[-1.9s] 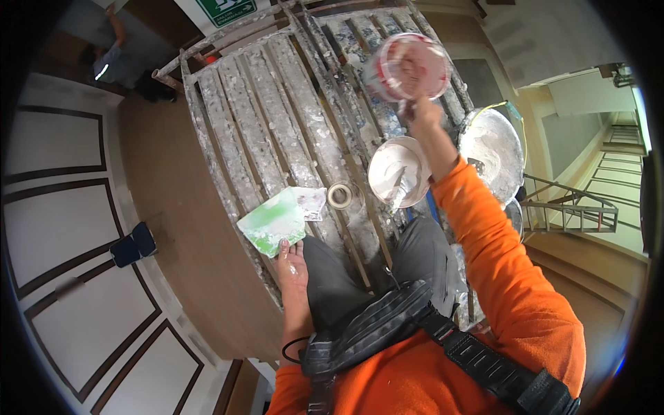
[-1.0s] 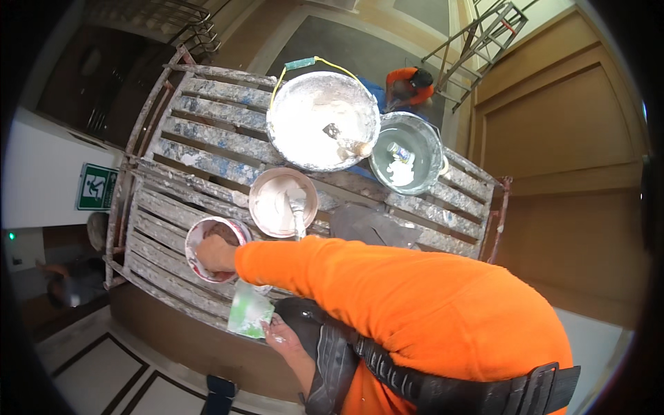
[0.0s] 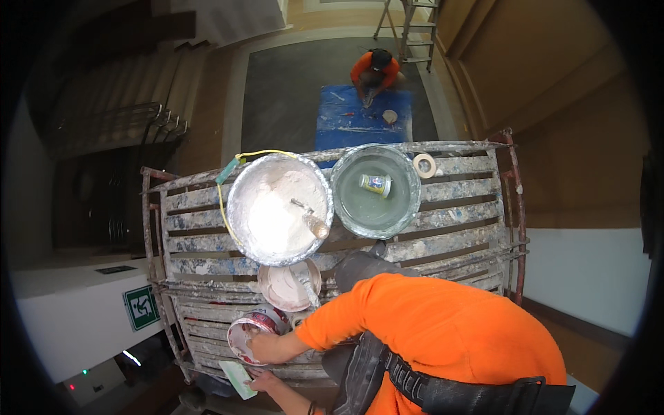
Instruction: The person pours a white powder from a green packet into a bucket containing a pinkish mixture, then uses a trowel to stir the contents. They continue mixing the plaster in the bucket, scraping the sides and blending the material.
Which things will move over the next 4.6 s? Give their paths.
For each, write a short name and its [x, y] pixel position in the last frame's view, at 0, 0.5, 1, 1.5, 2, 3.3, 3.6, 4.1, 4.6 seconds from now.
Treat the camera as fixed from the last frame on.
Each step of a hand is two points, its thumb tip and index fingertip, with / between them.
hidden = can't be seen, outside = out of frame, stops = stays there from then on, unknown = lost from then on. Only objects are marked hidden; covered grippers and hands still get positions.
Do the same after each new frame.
green plastic scraper: [239, 379] [235, 364] [239, 369] [259, 363] [254, 368] [260, 358] [261, 366] [250, 372] [263, 361]
metal putty knife: hidden hidden [262, 343] [280, 374] [274, 365] [248, 347] [253, 346] [265, 351] [270, 375]
left hand: [242, 382]/[244, 372] [239, 369]/[245, 362] [255, 371]/[251, 369] [282, 363]/[271, 361] [276, 363]/[271, 361] [282, 360]/[278, 358] [279, 369]/[277, 367] [268, 373]/[261, 372] [279, 366]/[269, 363]
right hand: [263, 354]/[260, 351] [267, 347]/[264, 344] [283, 342]/[270, 330] [307, 371]/[288, 368] [284, 366]/[279, 359] [260, 354]/[269, 349] [261, 352]/[269, 346] [284, 356]/[270, 350] [285, 373]/[276, 369]

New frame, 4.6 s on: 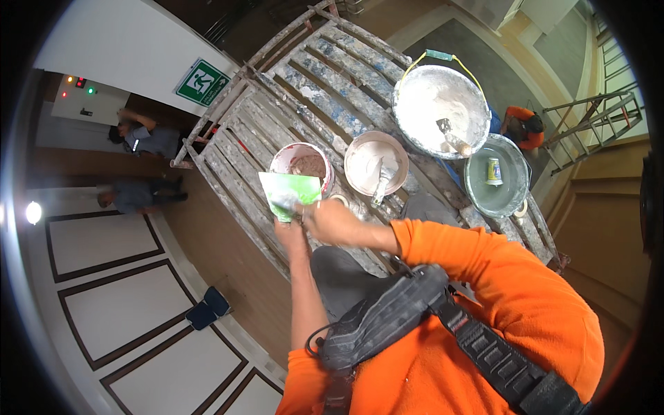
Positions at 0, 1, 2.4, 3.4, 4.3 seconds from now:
green plastic scraper: [288, 194] [275, 210] [332, 215] [336, 214] [299, 207]
metal putty knife: [294, 206] [280, 198] [336, 165] [290, 167] [341, 191]
left hand: [298, 211]/[291, 201] [279, 228]/[274, 217] [320, 232]/[323, 227] [319, 229]/[322, 225] [308, 233]/[280, 228]
right hand: [309, 218]/[299, 208] [292, 211]/[298, 211] [346, 163]/[356, 169] [303, 169]/[301, 167] [328, 199]/[330, 193]

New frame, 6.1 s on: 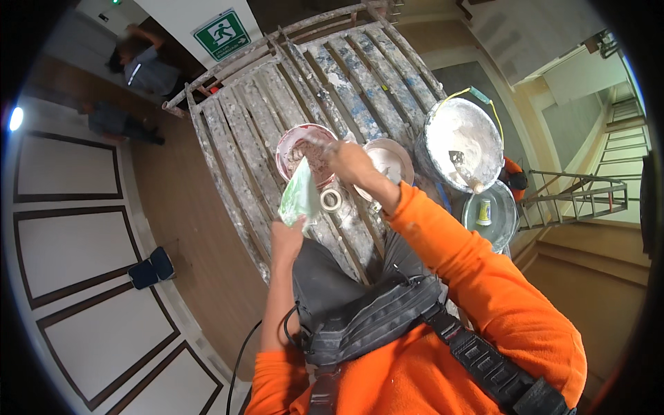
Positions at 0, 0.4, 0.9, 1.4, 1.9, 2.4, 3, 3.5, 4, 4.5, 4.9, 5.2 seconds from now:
green plastic scraper: [300, 195] [284, 198] [255, 222] [265, 229] [265, 229] [264, 228] [249, 213] [274, 188] [267, 183] [269, 182] [288, 191] [286, 197]
metal putty knife: [321, 144] [336, 168] [337, 171] [343, 170] [346, 177] [345, 179] [326, 188] [318, 155] [268, 193] [276, 208] [295, 161] [282, 175]
left hand: [300, 222]/[297, 213] [270, 211]/[272, 194] [255, 239]/[251, 219] [308, 216]/[287, 215] [311, 217]/[291, 214] [306, 213]/[284, 215] [245, 231]/[238, 224] [260, 213]/[259, 202] [261, 206]/[250, 198] [268, 211]/[259, 200] [289, 211]/[283, 203] [282, 216]/[276, 199]
right hand: [324, 157]/[322, 148] [350, 189]/[338, 176] [356, 185]/[350, 175] [359, 187]/[352, 176] [363, 192]/[358, 182] [361, 195]/[355, 183] [334, 197]/[324, 183] [329, 179]/[321, 160] [303, 203]/[292, 180] [304, 229]/[286, 206] [319, 192]/[309, 164] [317, 201]/[296, 176]

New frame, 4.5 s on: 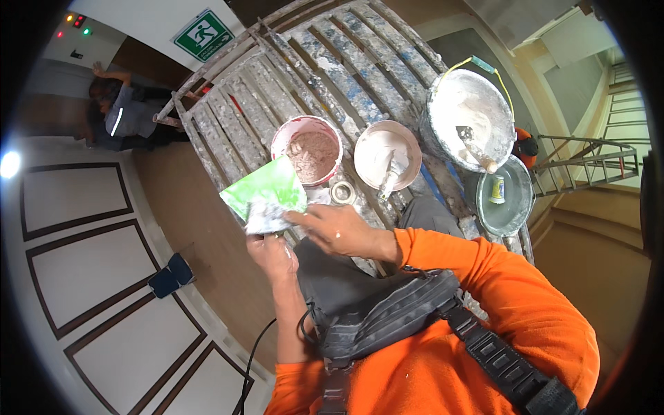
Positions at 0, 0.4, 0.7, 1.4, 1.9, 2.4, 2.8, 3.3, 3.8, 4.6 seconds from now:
green plastic scraper: [266, 190] [286, 199] [284, 206] [269, 192] [259, 211] [243, 222] [266, 239] stops
metal putty knife: [276, 217] [290, 164] [277, 182] [293, 227] [290, 212] [323, 153] [335, 166] [339, 162] [311, 193] [302, 163]
plaster-covered red scraper: [317, 197] [317, 197] [317, 197] [317, 197] [317, 197] [317, 197] [317, 197] [308, 203] [267, 196] [292, 178]
left hand: [271, 219]/[260, 208] [291, 216]/[285, 208] [285, 223]/[277, 205] [254, 225]/[259, 215] [251, 232]/[241, 218] [241, 238]/[231, 230] [267, 253]/[257, 257] [320, 213]/[299, 216] [287, 213]/[282, 202] [305, 191]/[307, 184]
right hand: [308, 235]/[286, 214] [320, 194]/[305, 165] [319, 204]/[292, 182] [331, 227]/[309, 207] [332, 209]/[311, 193] [343, 171]/[336, 156] [353, 179]/[346, 167] [357, 178]/[351, 165] [338, 212]/[322, 195] [316, 183]/[315, 182]

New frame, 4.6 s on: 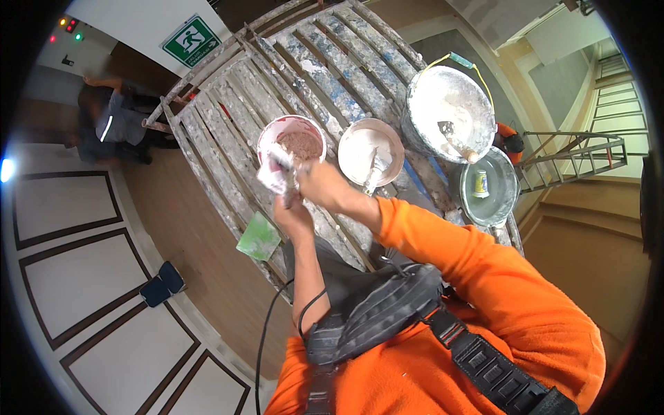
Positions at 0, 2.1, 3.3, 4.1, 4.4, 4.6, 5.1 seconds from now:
metal putty knife: [285, 161] [292, 159] [283, 176] [287, 173] [281, 178] [283, 184] [289, 176]
plaster-covered red scraper: [276, 173] [281, 190] [271, 165] [274, 173] [269, 174] [269, 175] [273, 183]
left hand: [290, 189]/[291, 182] [277, 199]/[275, 187] [275, 192]/[272, 182] [268, 198]/[266, 186] [260, 198]/[257, 186] [261, 200]/[260, 188] [262, 204]/[259, 192]
right hand: [299, 180]/[299, 179] [304, 169]/[300, 161] [299, 194]/[290, 183] [307, 193]/[297, 184] stops

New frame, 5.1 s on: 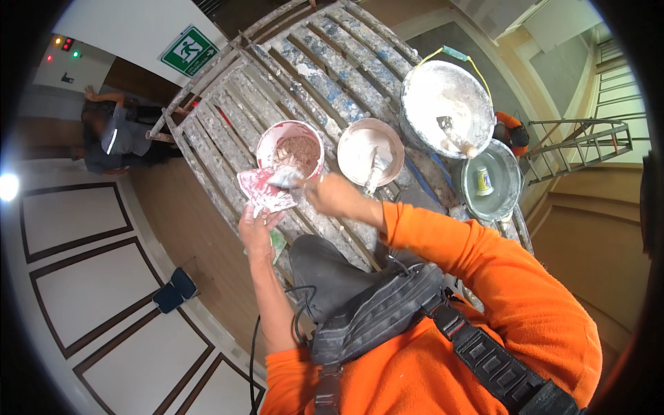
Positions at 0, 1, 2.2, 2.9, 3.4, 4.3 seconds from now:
metal putty knife: [289, 179] [290, 161] [293, 176] [285, 179] [281, 187] [279, 192]
left hand: [265, 208]/[262, 197] [264, 213]/[259, 191] [277, 197]/[267, 187] [282, 200]/[277, 187] [281, 203]/[276, 191] [279, 198]/[275, 186]
right hand: [307, 195]/[296, 187] [293, 180]/[292, 166] [312, 194]/[301, 183] [304, 191]/[297, 187] [299, 187]/[300, 190] [297, 196]/[291, 188]

